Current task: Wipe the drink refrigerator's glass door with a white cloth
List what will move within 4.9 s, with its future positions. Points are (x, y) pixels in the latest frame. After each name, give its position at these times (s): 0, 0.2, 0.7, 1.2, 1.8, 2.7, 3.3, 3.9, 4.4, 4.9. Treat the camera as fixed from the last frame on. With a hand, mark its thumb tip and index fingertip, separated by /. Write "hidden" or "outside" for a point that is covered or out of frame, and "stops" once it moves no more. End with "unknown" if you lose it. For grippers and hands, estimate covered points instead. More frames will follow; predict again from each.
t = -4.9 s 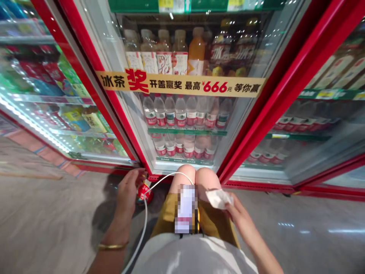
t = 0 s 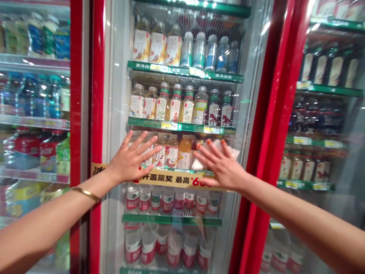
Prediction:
white cloth: (215, 155) (226, 127) (208, 151) (209, 155) (230, 109) (204, 109) (160, 130) (180, 93) (195, 118) (210, 163)
left hand: (153, 163)/(162, 147) (153, 163)/(162, 147) (154, 164)/(162, 147) (153, 163)/(161, 147) (153, 162)/(161, 147) (149, 160)/(138, 135) (141, 157)/(128, 134) (146, 154)/(128, 132) (133, 154)/(127, 133) (133, 154)/(127, 133)
right hand: (198, 179)/(194, 149) (200, 145)/(211, 114) (191, 168)/(191, 140) (190, 176)/(185, 142) (206, 117)/(220, 94) (173, 126)/(183, 97) (142, 153)/(131, 128) (151, 109)/(155, 83) (168, 134)/(175, 106) (190, 180)/(195, 153)

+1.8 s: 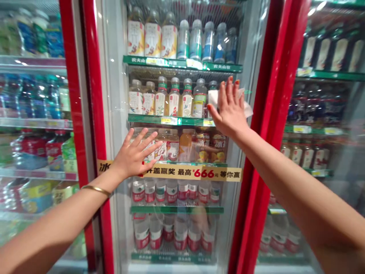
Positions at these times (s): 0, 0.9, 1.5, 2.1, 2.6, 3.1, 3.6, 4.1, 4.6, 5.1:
white cloth: (229, 104) (203, 104) (161, 127) (179, 89) (195, 114) (211, 157) (208, 199) (212, 208) (205, 205) (219, 169)
left hand: (156, 159)/(163, 144) (152, 157)/(140, 133) (144, 154)/(130, 132) (148, 151)/(130, 130) (136, 152)/(130, 132) (137, 152)/(130, 132) (137, 152)/(129, 131) (137, 152)/(128, 132) (163, 194)/(172, 181) (167, 195)/(167, 179)
right hand: (205, 112)/(218, 89) (173, 123)/(181, 93) (145, 151)/(133, 127) (151, 107)/(153, 81) (169, 131)/(175, 103) (193, 174)/(196, 148) (195, 218)/(192, 190) (200, 224)/(195, 202) (186, 220)/(183, 194) (197, 181)/(210, 158)

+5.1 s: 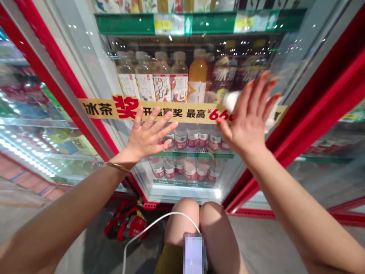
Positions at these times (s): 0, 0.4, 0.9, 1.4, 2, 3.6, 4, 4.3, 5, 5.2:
white cloth: (246, 107) (248, 99) (246, 93) (210, 132) (220, 148) (143, 136) (105, 133) (127, 139) (105, 128) (162, 150)
left hand: (172, 141)/(172, 125) (172, 143)/(167, 124) (170, 143)/(162, 119) (157, 146)/(148, 132) (157, 147)/(148, 133) unknown
right hand: (210, 125)/(234, 91) (205, 120)/(237, 81) (201, 113)/(238, 70) (184, 146)/(200, 115) (197, 153)/(208, 133) (135, 155)/(111, 134) (215, 139)/(219, 118) (219, 140)/(225, 121) stops

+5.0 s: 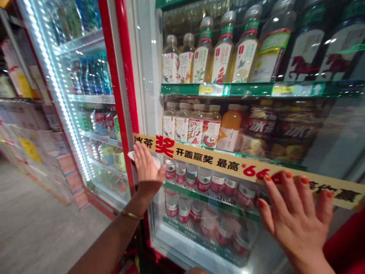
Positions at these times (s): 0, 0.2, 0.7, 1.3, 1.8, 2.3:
white cloth: (144, 158) (186, 191) (174, 166) (140, 120) (159, 133) (187, 159)
left hand: (172, 175)/(151, 153) (199, 210)/(195, 178) (189, 186)/(191, 158) (172, 135)/(153, 105) (183, 150)/(166, 120) (206, 168)/(193, 132)
right hand: (260, 200)/(270, 181) (259, 199)/(270, 180) (257, 197)/(273, 179) (255, 194)/(273, 180) (255, 194)/(275, 180) (259, 196)/(275, 176)

